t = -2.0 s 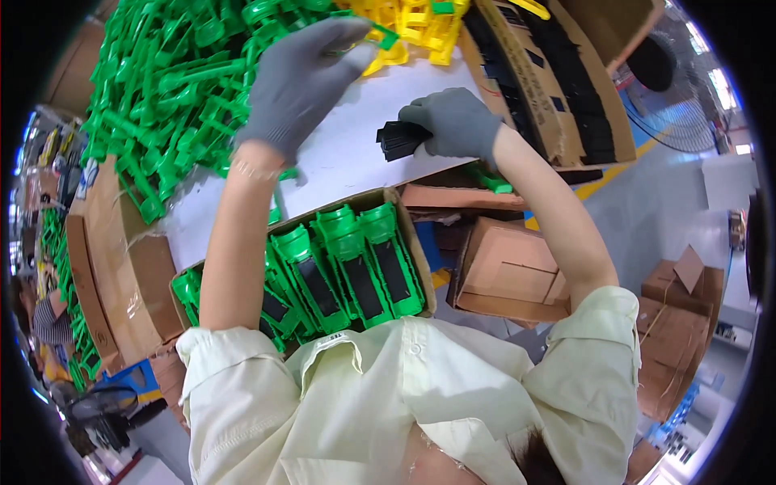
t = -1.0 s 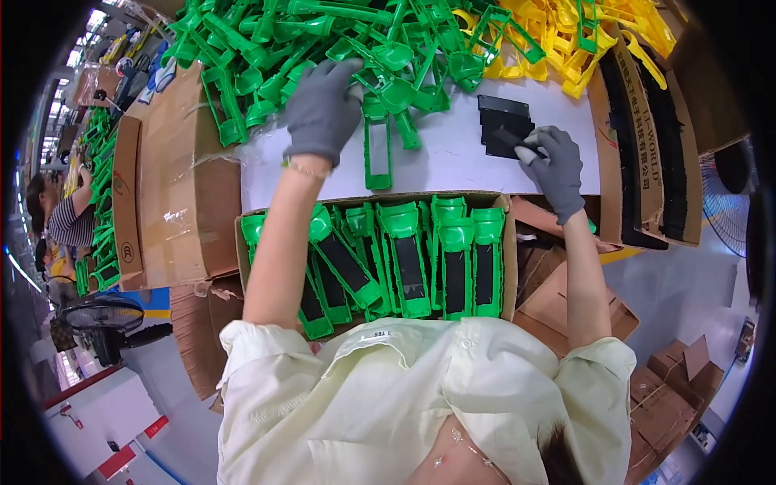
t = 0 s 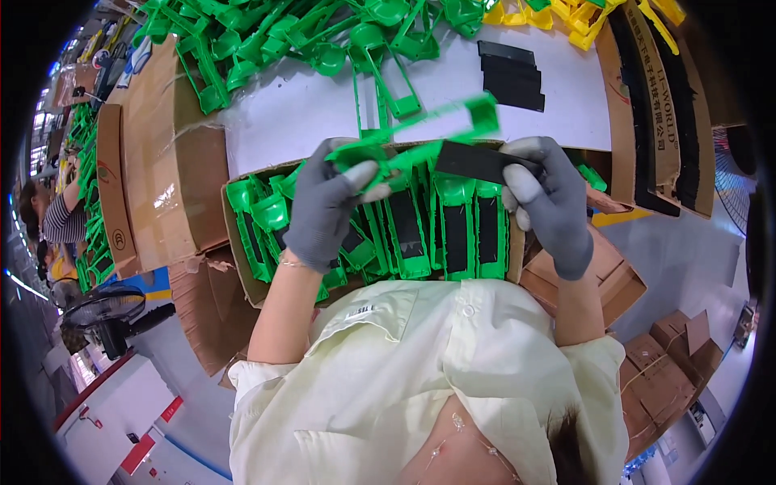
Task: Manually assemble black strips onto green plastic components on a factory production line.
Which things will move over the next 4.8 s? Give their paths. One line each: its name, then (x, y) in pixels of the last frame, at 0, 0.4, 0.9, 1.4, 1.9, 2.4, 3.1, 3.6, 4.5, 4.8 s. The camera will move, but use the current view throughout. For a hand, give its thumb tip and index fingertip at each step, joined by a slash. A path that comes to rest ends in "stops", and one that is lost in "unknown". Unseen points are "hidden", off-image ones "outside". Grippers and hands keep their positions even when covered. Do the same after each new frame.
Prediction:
green plastic frame: (415, 141) (444, 175) (439, 173) (464, 171) (462, 177) (452, 168) (444, 191) (441, 240) (352, 214) (352, 214)
black strip: (485, 164) (467, 171) (464, 172) (475, 196) (481, 193) (475, 179) (458, 197) (449, 245) (359, 220) (359, 220)
left hand: (364, 162)/(364, 142) (409, 178)/(418, 160) (413, 173)/(421, 162) (434, 183)/(442, 160) (440, 191)/(447, 170) (411, 177)/(418, 158) (424, 195)/(426, 178) (429, 228)/(429, 221) (340, 69)/(345, 50) (361, 46)/(391, 30)
right hand: (515, 167)/(507, 150) (491, 167)/(488, 154) (489, 171)/(489, 158) (502, 200)/(501, 179) (503, 198)/(503, 180) (505, 180)/(500, 166) (503, 180)/(519, 159) (475, 251)/(487, 251) (529, 143)/(535, 130) (540, 115)/(544, 103)

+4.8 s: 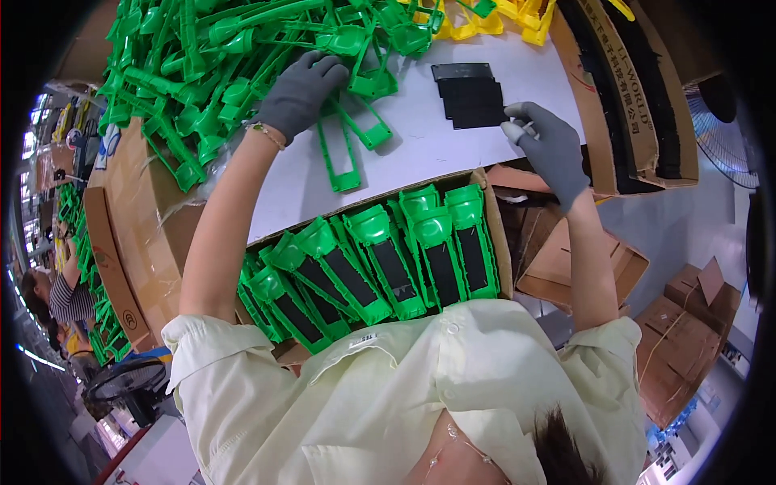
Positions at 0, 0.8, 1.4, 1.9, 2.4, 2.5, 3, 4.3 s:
green plastic frame: (358, 118) (331, 82) (420, 196) (419, 229) (369, 281) (362, 281) (382, 268) (382, 268)
black strip: (477, 119) (492, 116) (439, 197) (433, 237) (374, 288) (364, 289) (384, 284) (384, 284)
green plastic frame: (336, 145) (336, 145) (336, 145) (336, 145) (336, 145) (336, 145) (324, 158) (388, 196)
black strip: hidden hidden hidden hidden hidden hidden (472, 118) (460, 166)
left hand: (320, 93)/(345, 72) (292, 135)/(288, 99) (380, 214)/(391, 191) (395, 244)/(398, 221) (344, 279)/(344, 264) (339, 267)/(335, 247) (312, 136)/(287, 129) (354, 206)/(363, 183)
right hand: (509, 128)/(511, 113) (517, 113)/(516, 104) (472, 184)/(465, 166) (480, 199)/(496, 166) (460, 289)/(458, 249) (467, 269)/(465, 221) (501, 132)/(501, 117) (492, 124)/(477, 92)

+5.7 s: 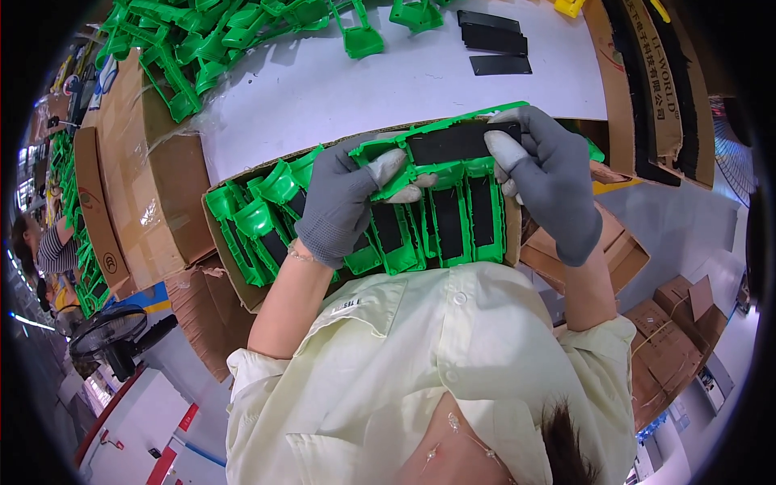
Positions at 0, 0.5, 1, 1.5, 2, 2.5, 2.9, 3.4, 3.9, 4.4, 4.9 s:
green plastic frame: (436, 145) (424, 162) (411, 220) (402, 201) (389, 204) stops
black strip: (458, 143) (440, 165) (418, 224) (401, 218) (392, 208) stops
green plastic frame: (354, 22) (354, 22) (354, 22) (354, 22) (331, 1) (399, 99) (408, 114) (420, 138) (430, 208) (432, 197) (422, 198)
black strip: (501, 65) (501, 65) (501, 65) (500, 61) (490, 74) (441, 95) (452, 114) (445, 131) (439, 212) (436, 209) (431, 210)
left hand: (398, 151)/(407, 138) (395, 170)/(400, 152) (387, 209)/(384, 195) (377, 178)/(366, 116) (326, 31)/(311, 31) (349, 121)/(365, 104) (363, 133)/(378, 116) (401, 149)/(404, 128) (409, 194)/(411, 178) (421, 147)/(414, 97) outside
right hand: (498, 138)/(491, 125) (488, 145)/(503, 119) (446, 236)/(461, 225) (508, 78)/(505, 61) (484, 89)/(482, 75) (489, 91)/(476, 70) (497, 106)/(485, 87) (489, 117)/(501, 98) (468, 232)/(482, 217) (492, 63)/(495, 35) (498, 43)/(507, 30)

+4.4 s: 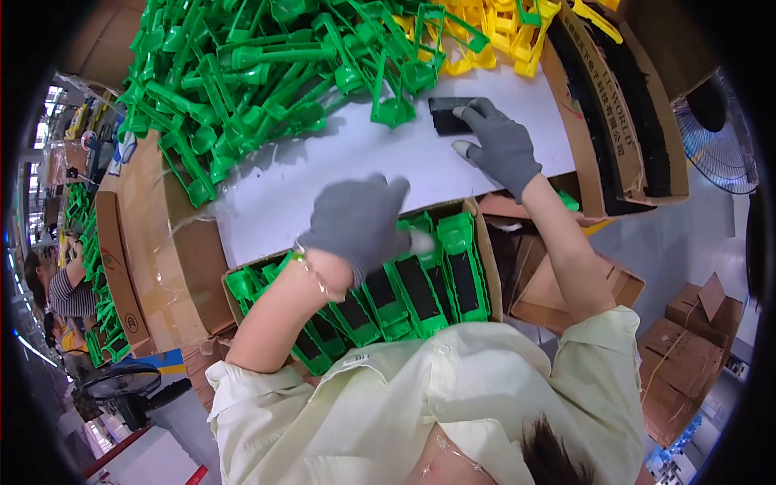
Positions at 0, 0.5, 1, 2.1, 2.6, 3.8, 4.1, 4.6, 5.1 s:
green plastic frame: hidden (395, 53) (355, 100) (408, 220) (418, 286) (387, 286) stops
black strip: (455, 125) (451, 123) (470, 139) (429, 213) (424, 290) (393, 292) stops
green plastic frame: hidden hidden hidden hidden hidden hidden (395, 50) (396, 48) (333, 129)
left hand: (404, 234)/(394, 191) (416, 63)/(385, 60) (346, 131)/(324, 96) (395, 235)/(398, 214) (397, 282)/(401, 269) (389, 48)/(411, 31) (427, 57)/(409, 37) (387, 53)/(377, 43) (301, 157)/(299, 143)
right hand: (461, 142)/(461, 114) (462, 124)/(469, 109) (499, 136)/(495, 132) (445, 209)/(464, 184) (452, 282)/(466, 276) (481, 139)/(481, 124) (488, 136)/(489, 121) (481, 140)/(485, 122) (452, 148)/(450, 121)

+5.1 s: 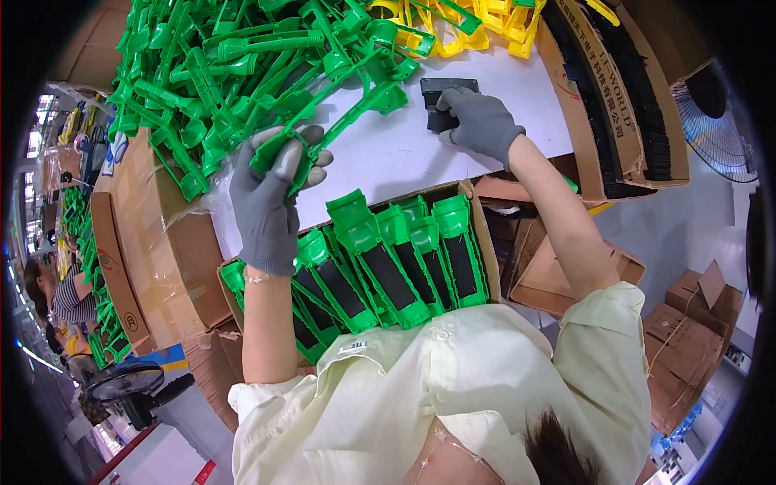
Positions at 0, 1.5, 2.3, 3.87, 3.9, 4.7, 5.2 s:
green plastic frame: (325, 115) (397, 200) (397, 251) (377, 285) stops
black strip: (443, 121) (449, 196) (413, 255) (388, 285) stops
green plastic frame: hidden hidden hidden (362, 111) (363, 114) (336, 165) (388, 215)
black strip: hidden hidden hidden (456, 118) (458, 118) (486, 125) (414, 203)
green plastic frame: hidden hidden hidden (355, 125) (356, 129) (323, 176) (304, 205)
left hand: (291, 145)/(289, 130) (366, 219)/(376, 196) (377, 262)/(380, 236) (334, 74)/(362, 66) (326, 85)/(350, 74) (293, 194)/(305, 176) (361, 229)/(368, 202)
right hand: (448, 132)/(445, 104) (479, 184)/(473, 172) (451, 234)/(456, 211) (479, 125)/(477, 105) (478, 126)/(476, 105) (480, 107)/(481, 102) (436, 190)/(437, 174)

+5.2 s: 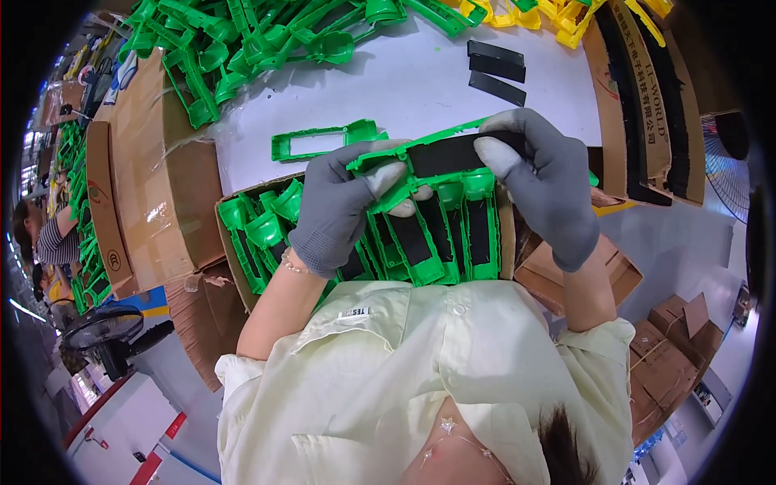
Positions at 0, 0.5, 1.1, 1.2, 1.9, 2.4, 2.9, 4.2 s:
green plastic frame: (430, 160) (429, 175) (427, 182) (436, 178) (423, 243) (428, 208) (429, 191) (439, 196)
black strip: (461, 153) (461, 173) (456, 176) (459, 175) (433, 244) (447, 202) (461, 221) (460, 196)
left hand: (400, 169)/(408, 144) (418, 179)/(423, 160) (424, 193)/(429, 169) (417, 194)/(424, 169) (401, 249)/(408, 226) (403, 222)/(411, 196) (401, 212)/(410, 187) (404, 213)/(413, 189)
right hand: (487, 144)/(489, 129) (474, 168)/(484, 151) (478, 172)/(497, 151) (477, 179)/(502, 141) (466, 232)/(471, 215) (479, 196)/(503, 174) (486, 232)/(498, 220) (493, 186)/(493, 178)

